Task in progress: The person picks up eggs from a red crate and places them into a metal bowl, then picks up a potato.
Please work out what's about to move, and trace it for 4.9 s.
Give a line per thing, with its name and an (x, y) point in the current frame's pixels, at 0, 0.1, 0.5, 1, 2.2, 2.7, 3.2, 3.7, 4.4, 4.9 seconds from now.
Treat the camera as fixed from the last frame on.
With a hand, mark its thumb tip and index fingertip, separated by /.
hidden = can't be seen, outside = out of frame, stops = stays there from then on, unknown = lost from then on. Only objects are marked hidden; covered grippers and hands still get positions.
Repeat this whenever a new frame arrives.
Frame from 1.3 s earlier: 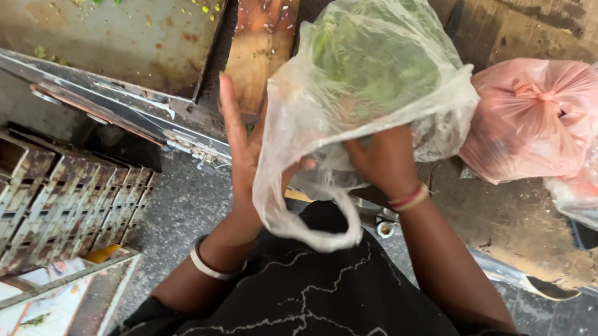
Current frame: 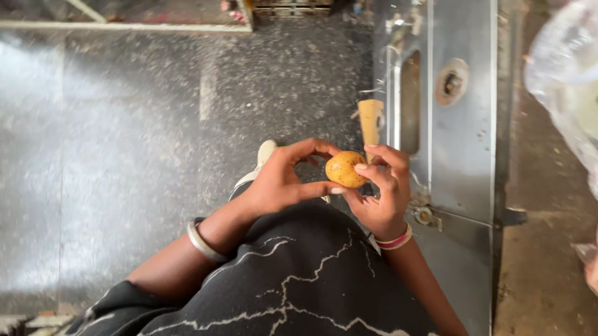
yellow-brown potato: (347, 169) (321, 174) (140, 159) (35, 129) (240, 31) (170, 66) (82, 108) (26, 63) outside outside
left hand: (336, 194)/(338, 151) (308, 197)/(310, 158) (137, 185)/(131, 149) (37, 155)/(32, 127) (228, 48)/(226, 17) (156, 85)/(151, 54) (67, 130)/(66, 102) (15, 79)/(8, 57) outside outside
right hand: (339, 177)/(366, 162) (315, 183)/(336, 168) (182, 174)/(197, 137) (129, 123)/(121, 92) (260, 29)/(253, 33) (191, 55)/(186, 62) (103, 97)/(105, 100) (44, 49)/(49, 57) outside outside

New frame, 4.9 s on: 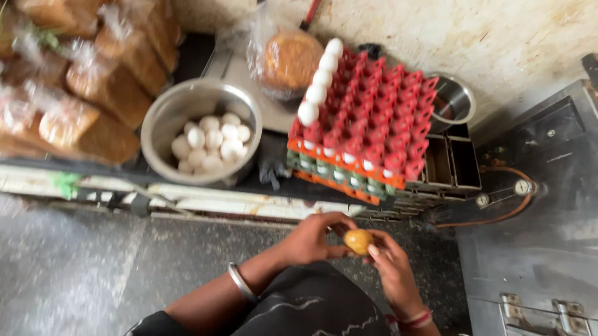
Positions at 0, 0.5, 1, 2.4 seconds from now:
yellow-brown potato: (359, 241) (379, 239) (414, 288) outside
left hand: (347, 255)/(353, 228) (367, 242)/(382, 225) (407, 291)/(422, 281) outside
right hand: (371, 247)/(362, 235) (392, 252)/(388, 243) (432, 315)/(428, 301) outside

